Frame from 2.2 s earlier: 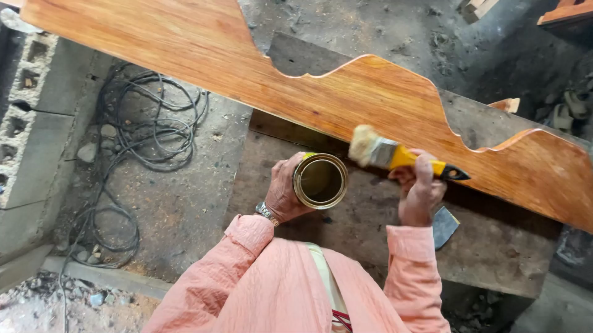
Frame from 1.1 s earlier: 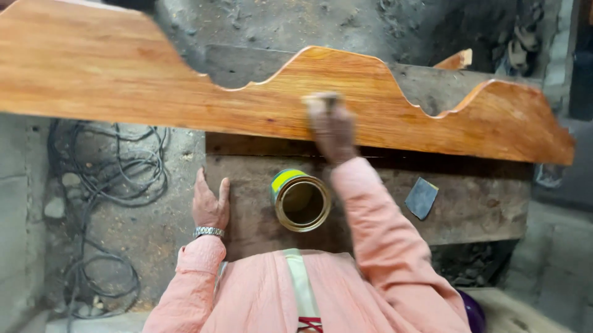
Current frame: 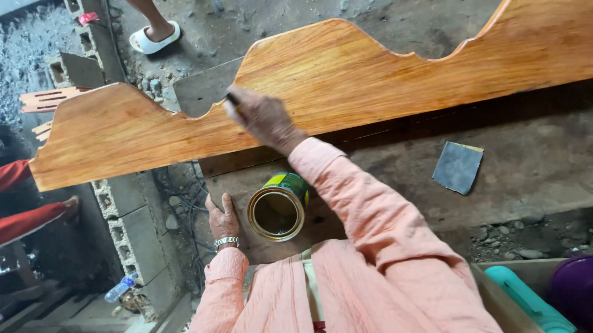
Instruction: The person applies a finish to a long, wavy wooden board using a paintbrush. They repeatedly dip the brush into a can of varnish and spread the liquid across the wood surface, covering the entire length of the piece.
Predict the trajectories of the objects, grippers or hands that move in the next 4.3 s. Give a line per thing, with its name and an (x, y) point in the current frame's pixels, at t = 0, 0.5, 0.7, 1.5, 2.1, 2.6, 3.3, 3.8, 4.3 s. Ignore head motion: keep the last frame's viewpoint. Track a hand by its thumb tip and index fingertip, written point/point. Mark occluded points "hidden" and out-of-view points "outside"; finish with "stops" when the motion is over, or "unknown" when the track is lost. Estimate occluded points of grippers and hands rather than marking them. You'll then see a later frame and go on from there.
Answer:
yellow-handled paintbrush: (233, 101) (468, 74) (302, 68) (271, 54) (361, 15) (322, 13) (288, 69) (355, 81) (541, 59)
right hand: (228, 102)/(233, 101) (465, 62)/(469, 74) (287, 72)/(292, 77) (261, 50)/(265, 46) outside outside (286, 64)/(281, 62) (360, 93)/(362, 94) (536, 43)/(543, 65)

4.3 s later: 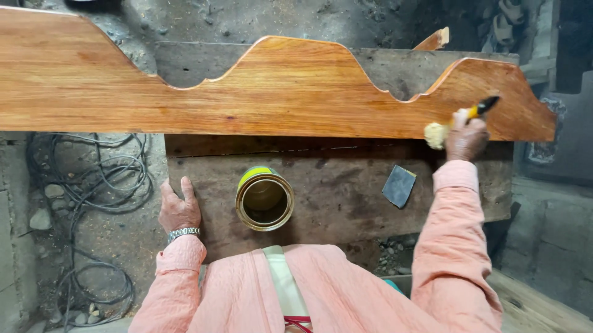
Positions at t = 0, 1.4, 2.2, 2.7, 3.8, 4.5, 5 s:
yellow-handled paintbrush: (461, 119) (341, 129) (300, 120) (408, 103) (355, 121) (393, 132) (523, 177)
green and yellow varnish can: (264, 198) (264, 198) (264, 198) (264, 198) (264, 198) (256, 198) (345, 183)
left hand: (185, 181)/(167, 180) (183, 181)/(171, 180) (189, 182)/(172, 177) (184, 182)/(167, 176) (177, 180)/(160, 176) (276, 218)/(244, 177) (345, 203)/(336, 158)
right hand: (461, 108)/(461, 124) (333, 120)/(332, 120) (292, 109)/(296, 107) (403, 115)/(406, 113) (344, 118)/(347, 117) (391, 129)/(391, 123) (538, 170)/(535, 172)

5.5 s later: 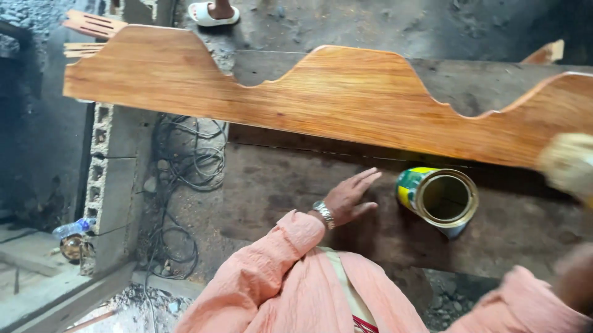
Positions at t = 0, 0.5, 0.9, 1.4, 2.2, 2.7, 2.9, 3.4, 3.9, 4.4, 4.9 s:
yellow-handled paintbrush: (576, 176) (377, 107) (190, 111) (316, 99) (228, 94) (269, 116) (239, 104) (149, 69) (110, 38) (220, 72) (66, 47)
left hand: (376, 205)/(381, 173) (183, 203)/(180, 186) (196, 203)/(197, 189) (167, 199)/(169, 188) (51, 79)/(42, 72) (69, 69)/(79, 72) (71, 71)/(83, 74) (64, 59)/(74, 63) (67, 58)/(85, 70) (66, 57)/(82, 68) (70, 62)/(92, 70)
right hand: (576, 225)/(568, 216) (369, 101)/(373, 111) (183, 113)/(189, 115) (312, 93)/(315, 99) (225, 90)/(227, 95) (266, 114)/(273, 123) (235, 99)/(243, 109) (150, 63)/(155, 66) (105, 36)/(105, 36) (216, 61)/(226, 69) (65, 47)/(63, 47)

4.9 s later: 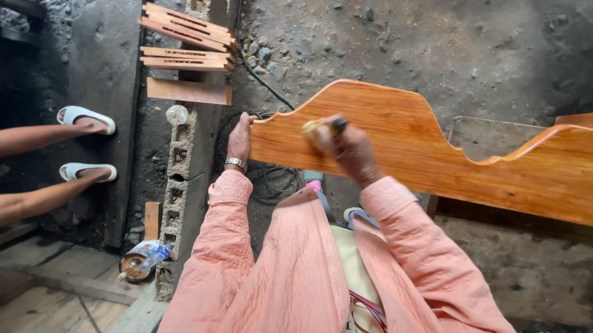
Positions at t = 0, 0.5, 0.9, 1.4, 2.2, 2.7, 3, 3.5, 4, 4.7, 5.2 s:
yellow-handled paintbrush: (323, 130) (353, 102) (318, 125) (360, 127) (447, 163) (275, 146) (357, 167) (270, 156) (235, 159) (481, 183) (422, 169)
left hand: (246, 113)/(256, 116) (256, 119)/(260, 125) (241, 115)/(260, 118) (245, 116)/(253, 116) (228, 135)/(245, 125) (238, 143)/(247, 136) (243, 145)/(249, 139) (238, 143)/(247, 138) (236, 147)/(240, 142) (241, 132)/(238, 122) (241, 130)/(240, 122)
right hand: (318, 127)/(323, 130) (344, 106)/(346, 104) (312, 130)/(312, 124) (357, 129)/(360, 128) (437, 166)/(438, 160) (271, 153)/(272, 147) (352, 166)/(346, 163) (266, 164)/(267, 158) (232, 169)/(225, 153) (481, 178)/(486, 182) (415, 175)/(424, 165)

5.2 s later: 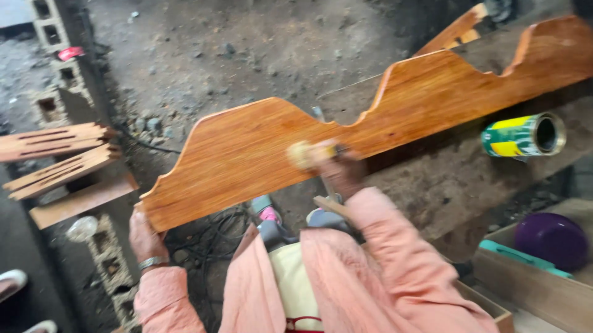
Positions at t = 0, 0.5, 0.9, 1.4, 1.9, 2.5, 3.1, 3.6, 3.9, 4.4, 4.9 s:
yellow-handled paintbrush: (317, 153) (318, 146) (288, 176) (312, 152) (187, 178) (310, 126) (301, 107) (146, 167) (273, 119) (177, 179) (329, 159)
left hand: (139, 210)/(135, 203) (269, 184)/(252, 160) (296, 179)/(274, 151) (334, 147)/(323, 140) (211, 169)/(197, 164) (324, 126)/(318, 118) (318, 106)/(306, 101) (168, 154)/(149, 160) (292, 112)/(275, 110) (194, 168)/(182, 167) (338, 157)/(329, 154)
right hand: (316, 161)/(316, 148) (309, 151)/(314, 147) (280, 193)/(283, 170) (378, 193)/(372, 190) (395, 195)/(386, 196) (396, 194)/(388, 196) (394, 194)/(386, 197) (392, 194)/(385, 197) (394, 192)/(386, 196) (388, 168)/(383, 169) (400, 146)/(399, 137)

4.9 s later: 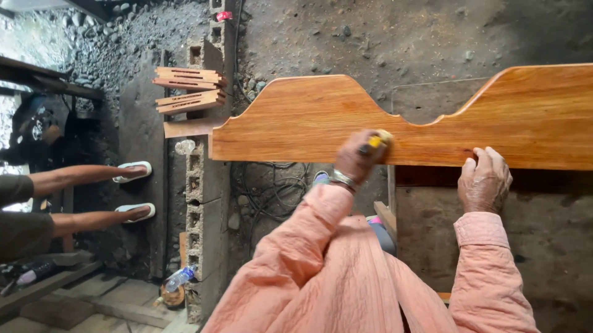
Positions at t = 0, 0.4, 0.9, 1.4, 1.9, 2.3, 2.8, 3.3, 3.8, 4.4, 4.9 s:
yellow-handled paintbrush: (374, 143) (205, 145) (324, 152) (230, 154) (205, 158) (294, 145) (199, 133) (419, 147) (241, 76) (332, 62) (198, 116)
left hand: (384, 144)/(377, 139) (223, 134)/(210, 136) (340, 149)/(332, 143) (246, 144)/(239, 143) (222, 147)/(211, 145) (309, 140)/(303, 133) (214, 125)/(203, 123) (427, 152)/(424, 139) (260, 79)/(248, 75) (348, 66)/(333, 70) (217, 117)/(201, 119)
right hand: (472, 161)/(475, 150) (466, 161)/(472, 150) (467, 160)/(476, 149) (465, 158)/(472, 149) (422, 205)/(417, 198) (409, 199)/(402, 193) (418, 204)/(412, 199) (409, 209)/(406, 204) (426, 214)/(421, 209) stops

